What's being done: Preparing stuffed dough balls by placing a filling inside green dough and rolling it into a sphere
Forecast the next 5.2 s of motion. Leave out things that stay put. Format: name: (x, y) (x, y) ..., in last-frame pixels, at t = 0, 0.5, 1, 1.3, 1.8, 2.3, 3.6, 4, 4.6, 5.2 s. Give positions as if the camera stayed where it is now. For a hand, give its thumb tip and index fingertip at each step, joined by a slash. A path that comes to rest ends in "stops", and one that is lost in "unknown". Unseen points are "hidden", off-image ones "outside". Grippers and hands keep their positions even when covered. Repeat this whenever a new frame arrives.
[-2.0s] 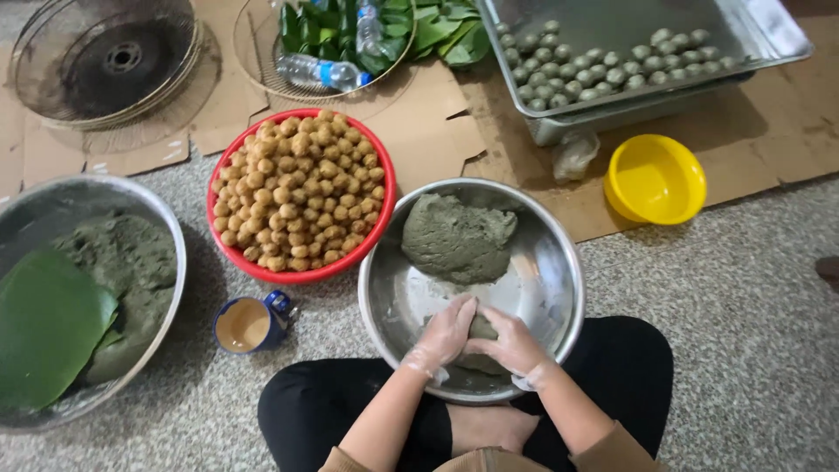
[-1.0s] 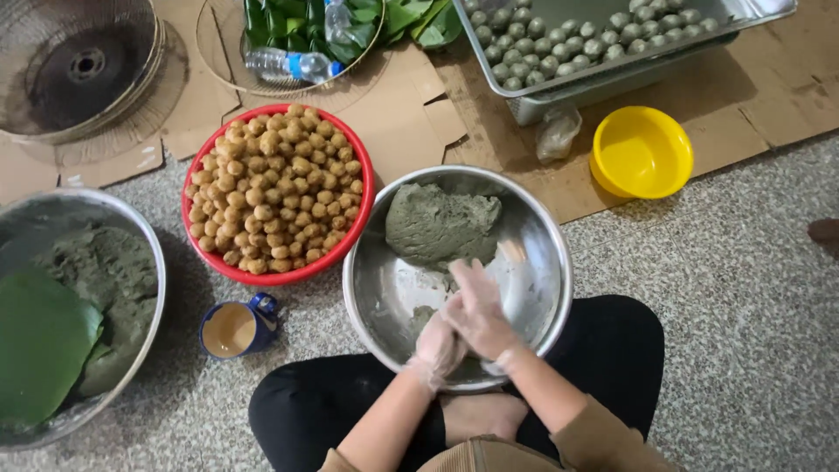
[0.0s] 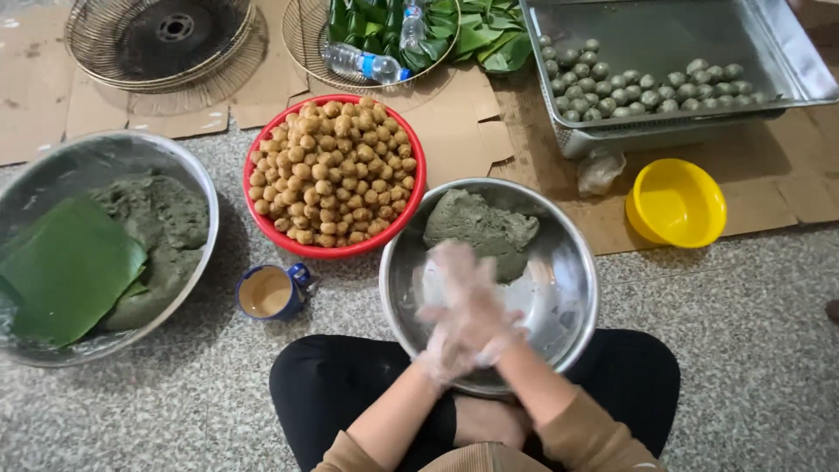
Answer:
green dough piece: hidden hidden (480, 337) (475, 343) (478, 321) (480, 321) (482, 308) (471, 319) hidden hidden
left hand: (457, 286)/(483, 265) (485, 307)/(501, 313) (481, 320)/(489, 312) (471, 319)/(481, 324) (450, 304)/(489, 312) (460, 312)/(493, 311) (458, 301)/(487, 302) (464, 301)/(470, 302) (509, 351)/(504, 351) (495, 328)/(495, 330)
right hand: (419, 333)/(434, 260) (467, 285)/(495, 242) (491, 316)/(473, 322) (478, 322)/(466, 325) (483, 314)/(466, 317) (477, 316)/(465, 318) (477, 313)/(465, 309) (490, 277)/(479, 275) (380, 260)/(381, 249) (340, 259)/(346, 258)

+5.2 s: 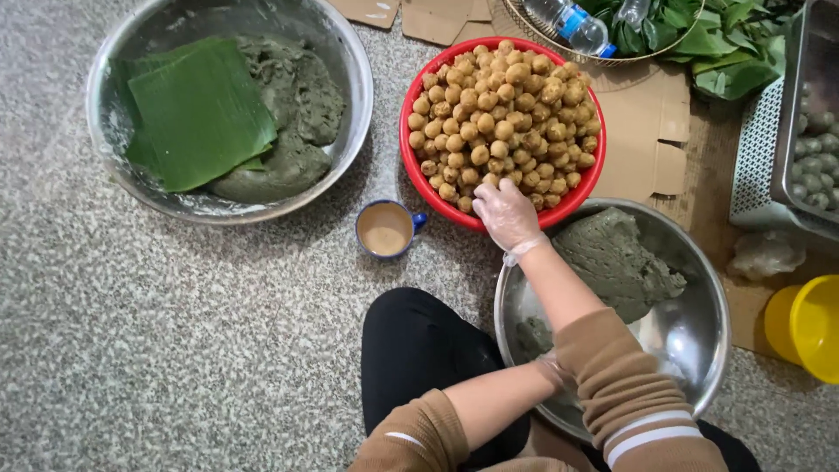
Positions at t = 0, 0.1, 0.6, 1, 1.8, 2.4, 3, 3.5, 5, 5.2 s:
green dough piece: hidden hidden (594, 319) (616, 325) (599, 353) (624, 373) (623, 373) (640, 379) (608, 365) (612, 351)
yellow filling ball: hidden hidden (629, 281) (620, 341) (596, 353) hidden hidden hidden hidden hidden
left hand: (599, 349)/(593, 348) (601, 346)/(596, 346) (602, 316)/(606, 322) (612, 326)/(620, 330) (592, 380)/(601, 313) (617, 380)/(615, 372) (627, 385)/(635, 371) (632, 375)/(640, 359) (618, 381)/(615, 354) (618, 352)/(617, 337)
right hand: (477, 204)/(481, 206) (481, 205)/(480, 201) (616, 291)/(632, 268) (608, 341)/(631, 337) (600, 363)/(609, 342) (618, 386)/(637, 349) (622, 370)/(654, 332) (603, 386)/(639, 358) (619, 368)/(629, 371) (649, 379)/(649, 371)

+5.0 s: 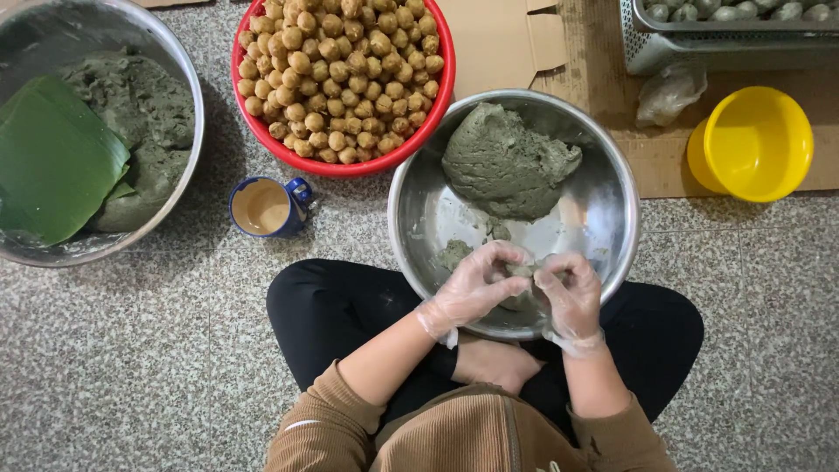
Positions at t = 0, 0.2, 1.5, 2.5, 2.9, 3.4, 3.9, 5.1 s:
green dough piece: (520, 273) (514, 260) (511, 263) (514, 265) (503, 258) hidden hidden hidden
left hand: (528, 286)/(522, 261) (516, 259)/(517, 244) (494, 248)/(500, 244) (520, 274)/(524, 249) (503, 240)/(520, 245) (484, 236)/(516, 228) (442, 238)/(481, 204) (504, 255)/(534, 263)
right hand: (534, 271)/(545, 270) (556, 272)/(556, 264) (504, 266)/(503, 241) (524, 267)/(535, 264) (538, 262)/(548, 278) (446, 297)/(478, 230) (437, 310)/(456, 230) (540, 228)/(524, 258)

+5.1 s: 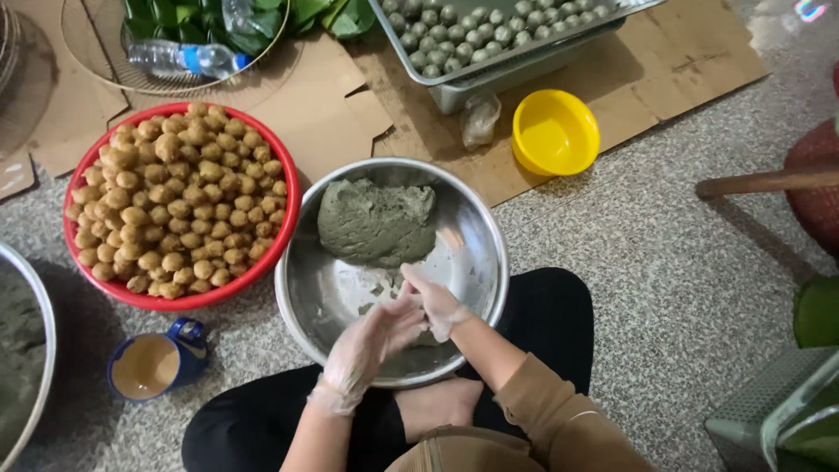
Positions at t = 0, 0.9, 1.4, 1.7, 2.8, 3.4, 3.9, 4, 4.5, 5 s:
green dough piece: hidden (445, 277) (460, 196) (477, 42) outside stops
green dough piece: hidden hidden hidden hidden (395, 291) (399, 289) (398, 332) (399, 330) stops
left hand: (377, 308)/(408, 301) (365, 292)/(371, 294) (358, 286)/(366, 292) (361, 286)/(372, 290) (343, 276)/(355, 281) (374, 292)/(384, 298) (388, 305)/(389, 292) (387, 307)/(387, 292) (382, 305)/(379, 280) (382, 304)/(398, 294)
right hand: (409, 266)/(409, 297) (445, 239)/(437, 272) (477, 160)/(455, 174) (479, 14)/(474, 22) (391, 325)/(414, 280) (404, 298)/(412, 278) (377, 367)/(382, 316) (382, 360)/(382, 313) (400, 345)/(393, 314) (396, 320)/(397, 321)

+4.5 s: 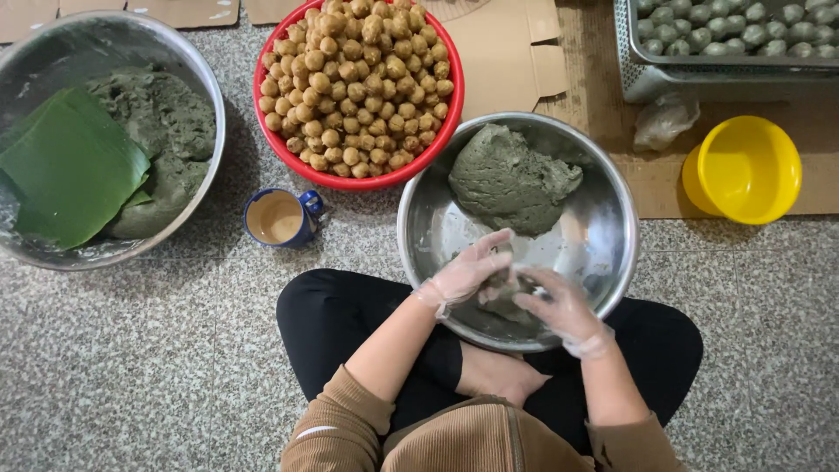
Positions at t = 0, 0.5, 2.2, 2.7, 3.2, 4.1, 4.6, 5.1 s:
green dough piece: (506, 283) (504, 284) hidden hidden (502, 292) (501, 257) (491, 261) (495, 249)
left hand: (509, 258)/(508, 234) (502, 258)/(519, 256) (485, 254)/(489, 221) (526, 288)/(547, 267) (509, 263)/(518, 259) (480, 243)/(512, 241) (481, 246)/(504, 241) (484, 236)/(507, 233)
right hand: (507, 303)/(510, 271) (512, 278)/(512, 280) (470, 259)/(491, 224) (517, 247)/(557, 198) (508, 267)/(505, 260) (503, 261)/(484, 248) (496, 253)/(483, 246) (486, 255)/(484, 250)

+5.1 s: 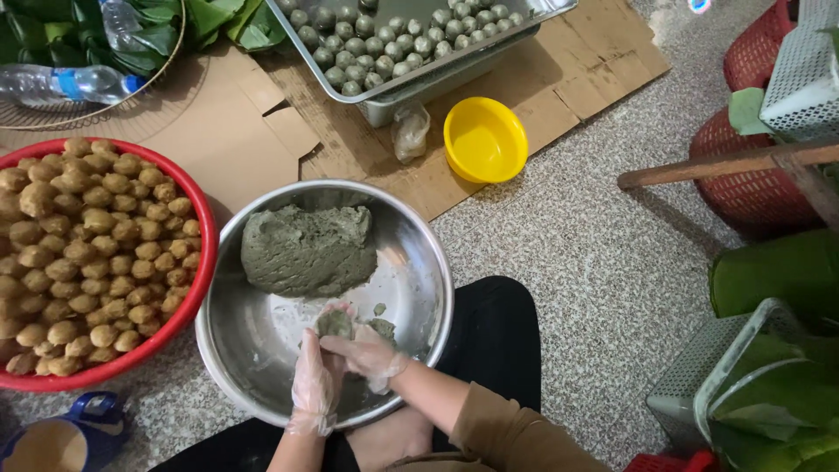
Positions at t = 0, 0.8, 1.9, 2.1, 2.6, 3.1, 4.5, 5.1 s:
green dough piece: (334, 326) hidden hidden hidden (330, 317) (355, 355) (346, 367) (360, 356)
yellow filling ball: hidden hidden hidden (167, 313) (329, 335) (354, 347) hidden hidden
left hand: (310, 329)/(333, 308) (394, 354)/(392, 349) (316, 311)/(325, 311) (311, 309)/(321, 309) (328, 331)/(328, 312) (354, 370)/(336, 317) (354, 374)/(352, 351) (352, 365)/(352, 346)
right hand: (327, 339)/(327, 330) (219, 317)/(215, 294) (150, 355)/(157, 326) (164, 332)/(160, 310) (329, 346)/(327, 326) (368, 346)/(351, 328) (357, 362)/(343, 315) (354, 367)/(347, 345)

